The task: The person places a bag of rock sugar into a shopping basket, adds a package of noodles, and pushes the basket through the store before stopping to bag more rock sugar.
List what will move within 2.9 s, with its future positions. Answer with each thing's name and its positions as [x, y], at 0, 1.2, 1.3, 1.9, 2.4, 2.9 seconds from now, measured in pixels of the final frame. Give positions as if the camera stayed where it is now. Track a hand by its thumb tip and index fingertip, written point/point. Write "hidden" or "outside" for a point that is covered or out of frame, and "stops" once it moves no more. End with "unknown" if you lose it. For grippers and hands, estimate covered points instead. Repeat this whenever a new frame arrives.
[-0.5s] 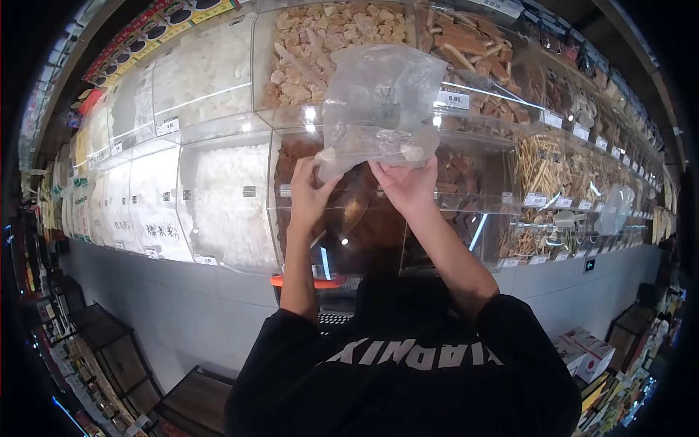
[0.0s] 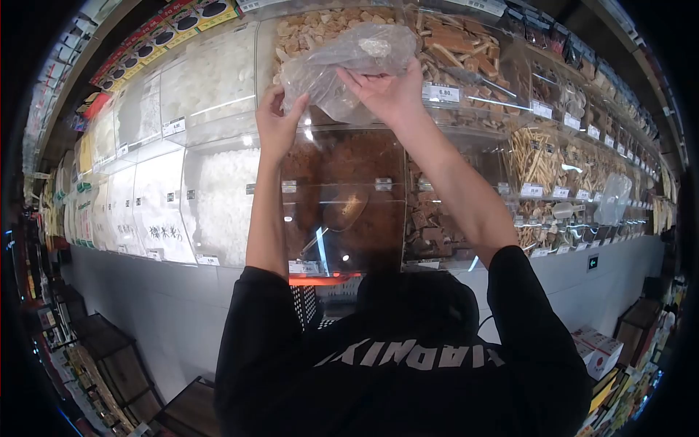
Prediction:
clear plastic bag: [347, 68] [342, 63] [339, 62] [336, 24] [305, 7] [411, 136]
left hand: [310, 96]/[298, 84] [281, 57]/[279, 57] [270, 48]/[268, 50] outside unknown
right hand: [409, 54]/[368, 53] [380, 44]/[385, 40] [388, 27]/[392, 26] outside outside [493, 148]/[483, 143]

